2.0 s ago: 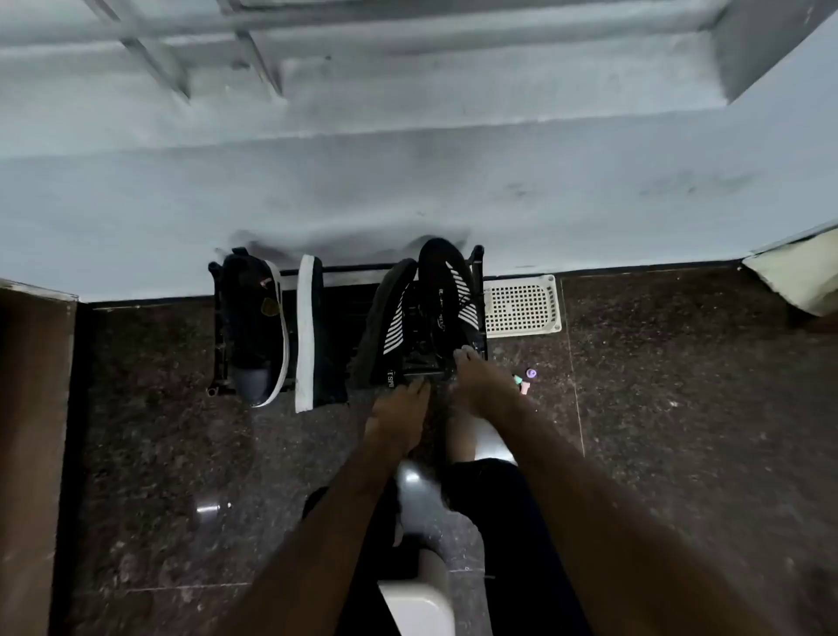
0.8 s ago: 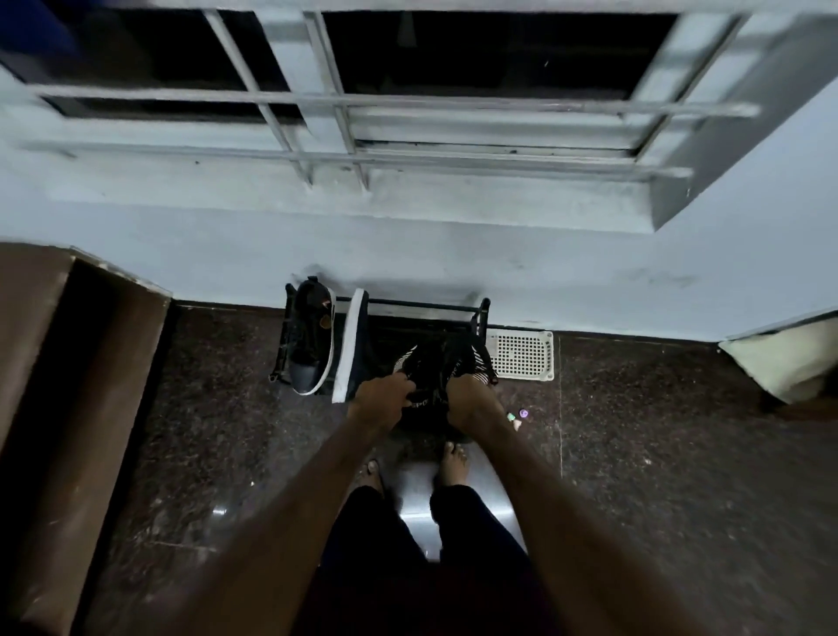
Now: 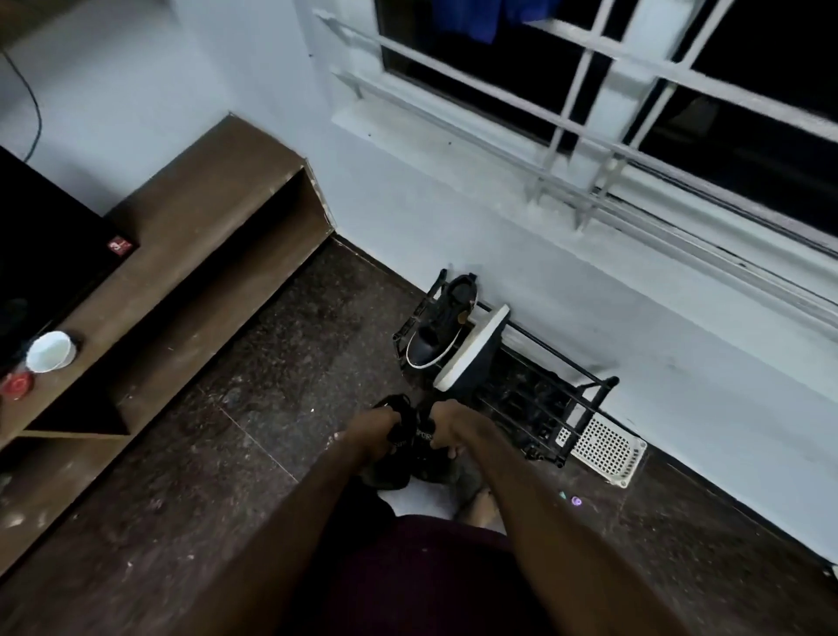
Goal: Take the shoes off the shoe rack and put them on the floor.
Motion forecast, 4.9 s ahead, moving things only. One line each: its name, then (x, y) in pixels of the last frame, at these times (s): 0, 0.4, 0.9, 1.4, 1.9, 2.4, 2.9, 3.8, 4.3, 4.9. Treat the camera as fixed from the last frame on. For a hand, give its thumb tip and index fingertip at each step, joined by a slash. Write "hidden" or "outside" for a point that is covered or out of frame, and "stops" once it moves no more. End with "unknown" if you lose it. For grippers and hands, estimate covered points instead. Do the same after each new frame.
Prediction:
black shoe with white stripes: (397, 439) (337, 390) (308, 373) (325, 360) (337, 367) stops
black shoe with white stripes: (433, 439) (375, 400) (344, 373) (354, 361) (361, 365) (364, 372) stops
left hand: (392, 443)/(397, 425) (321, 392)/(331, 382) (298, 387)/(303, 381) (313, 372)/(321, 370) (328, 387)/(331, 387) (336, 384)/(343, 382) (393, 346)/(399, 346) (419, 296)/(429, 294) (446, 323)/(436, 316) (451, 327)/(443, 323)
right hand: (437, 445)/(441, 439) (367, 407)/(374, 397) (335, 381)/(338, 379) (342, 371)/(344, 372) (351, 384)/(353, 385) unknown

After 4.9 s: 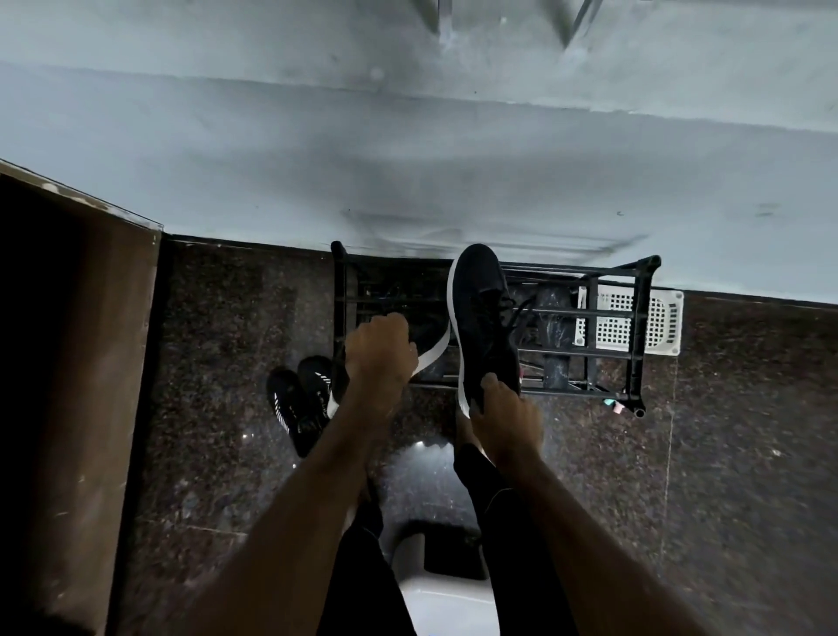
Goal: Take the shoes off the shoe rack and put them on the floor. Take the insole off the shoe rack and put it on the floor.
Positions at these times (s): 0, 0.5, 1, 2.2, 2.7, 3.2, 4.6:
black sneaker with white sole: (406, 338) (402, 312) (413, 330) (338, 404) (347, 503) (372, 423) (384, 444)
black sneaker with white sole: (482, 328) (476, 319) (477, 316) (411, 404) (397, 503) (407, 420) (411, 431)
left hand: (410, 338)/(394, 338) (415, 327)/(396, 327) (449, 416)/(430, 383) (347, 547)/(349, 530) (356, 586)/(355, 604) (374, 463)/(378, 455) (365, 400)/(363, 393)
right hand: (479, 397)/(485, 391) (461, 384)/(468, 380) (455, 396)/(464, 382) (407, 506)/(402, 484) (395, 567)/(399, 548) (405, 458)/(404, 451) (380, 392)/(382, 395)

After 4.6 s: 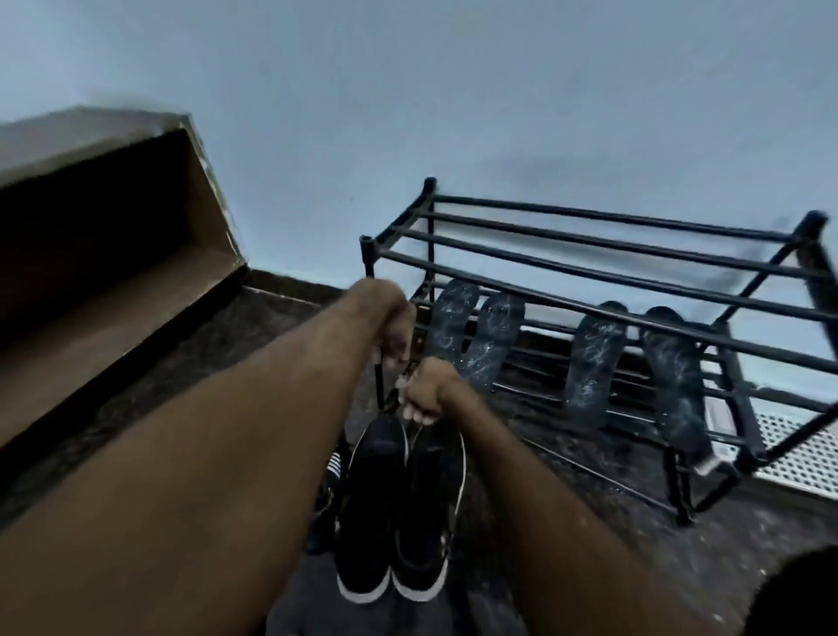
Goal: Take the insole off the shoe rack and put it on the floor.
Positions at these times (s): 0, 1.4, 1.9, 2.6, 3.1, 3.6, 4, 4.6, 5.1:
black insole: (450, 319) (450, 319) (450, 319) (457, 473) (519, 528) (532, 539) (538, 545) stops
left hand: (388, 363)/(388, 363) (435, 349)/(417, 356) (428, 367)/(438, 370) (422, 446)/(434, 460) (487, 509)/(500, 507) (499, 503)/(506, 503) (510, 462)/(517, 454) (470, 420)/(477, 412) (475, 430)/(480, 421)
right hand: (408, 390)/(409, 402) (533, 388)/(522, 392) (488, 393)/(471, 410) (485, 525)/(476, 521) (542, 587)/(533, 583) (564, 604)/(572, 602) (530, 558)/(530, 545) (517, 397)/(507, 411) (520, 418)/(507, 422)

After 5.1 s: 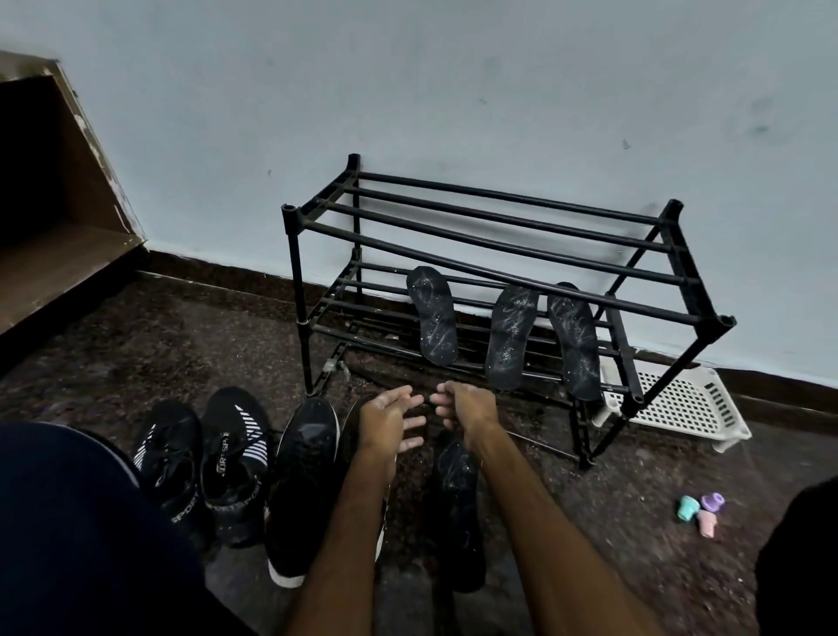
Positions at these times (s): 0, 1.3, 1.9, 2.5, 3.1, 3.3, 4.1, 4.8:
black insole: (432, 315) (489, 484) (537, 520) (532, 518) (541, 528) stops
black insole: (509, 336) (509, 336) (509, 336) (509, 336) (509, 336) (509, 336) (509, 344) (562, 484)
left hand: (408, 400)/(412, 391) (453, 426)/(470, 446) (511, 466)/(501, 491) (430, 502)/(425, 504) (436, 485)/(441, 486) (455, 425)/(461, 413) (466, 392)/(469, 386) (532, 433)/(530, 445)
right hand: (448, 386)/(437, 391) (522, 574)/(512, 588) (539, 599)/(535, 612) (496, 595)/(489, 605) (483, 553)/(480, 564) (511, 456)/(498, 466) (516, 396)/(509, 400) (592, 574)/(593, 590)

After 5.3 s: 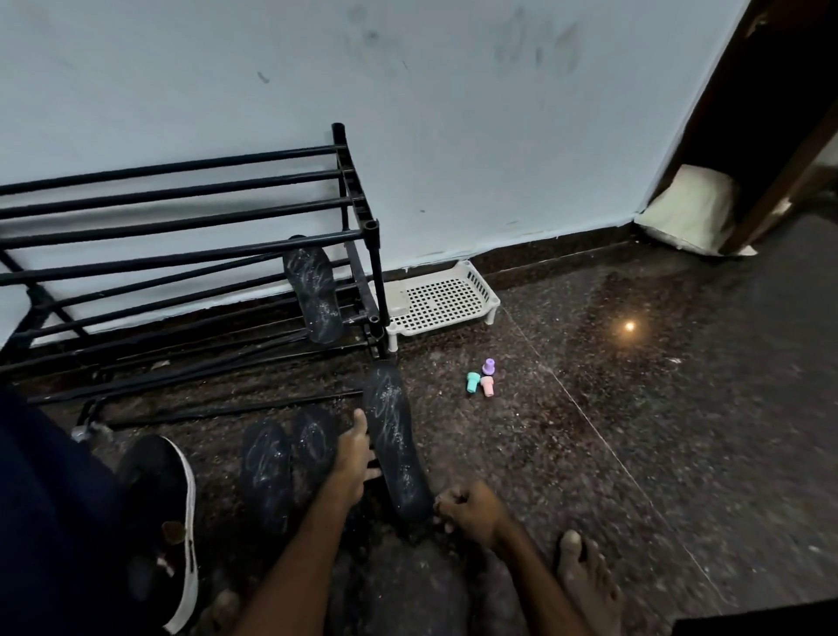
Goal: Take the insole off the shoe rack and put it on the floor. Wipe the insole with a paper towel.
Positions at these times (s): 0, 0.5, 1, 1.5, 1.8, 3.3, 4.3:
black insole: (397, 443) (415, 458) stops
black insole: (314, 290) (314, 290) (314, 290) (318, 294) (310, 341) (466, 455) (471, 460)
left hand: (363, 410)/(371, 425) (395, 433)/(394, 447) (308, 368)/(311, 373) (269, 377)/(280, 373) (278, 386)/(291, 384) (446, 448)/(449, 454) (441, 332)/(435, 304)
right hand: (436, 507)/(437, 523) (447, 514)/(452, 530) (365, 389)/(368, 404) (334, 335)/(333, 343) (330, 397)/(334, 407) (490, 520)/(505, 550) (466, 330)/(468, 315)

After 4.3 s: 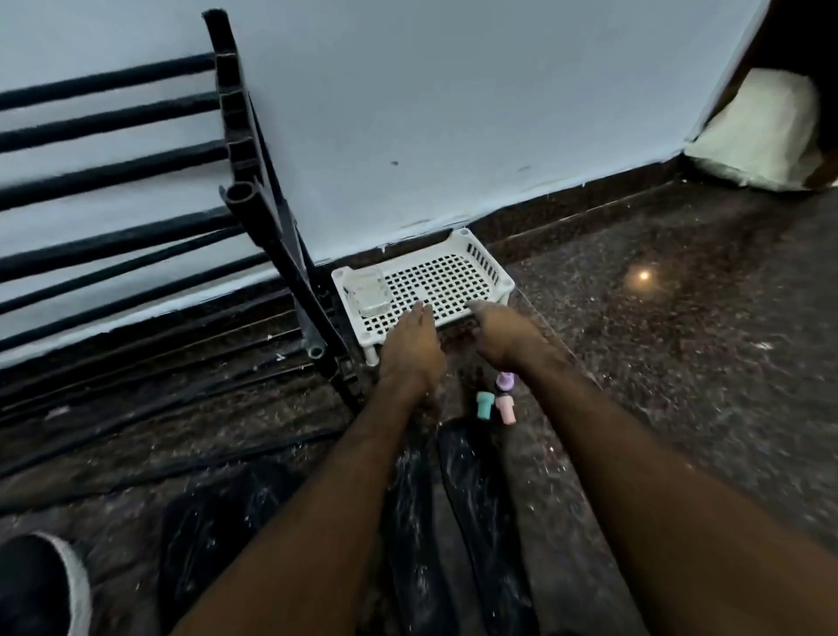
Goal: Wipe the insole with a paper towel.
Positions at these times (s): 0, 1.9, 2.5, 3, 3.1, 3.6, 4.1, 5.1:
black insole: (487, 525) (487, 525) (487, 525) (487, 525) (487, 525) (487, 525) (487, 525) (511, 486)
white paper towel: (368, 291) (392, 304) (392, 301) (382, 308) (381, 308) (423, 269) (543, 492) (576, 528)
right hand: (470, 335)/(472, 309) (390, 293)/(391, 293) (387, 296)/(391, 295) (394, 303)/(386, 285) (397, 300)/(388, 285) (431, 270)/(434, 262) (541, 494)/(545, 484) (579, 512)/(579, 520)

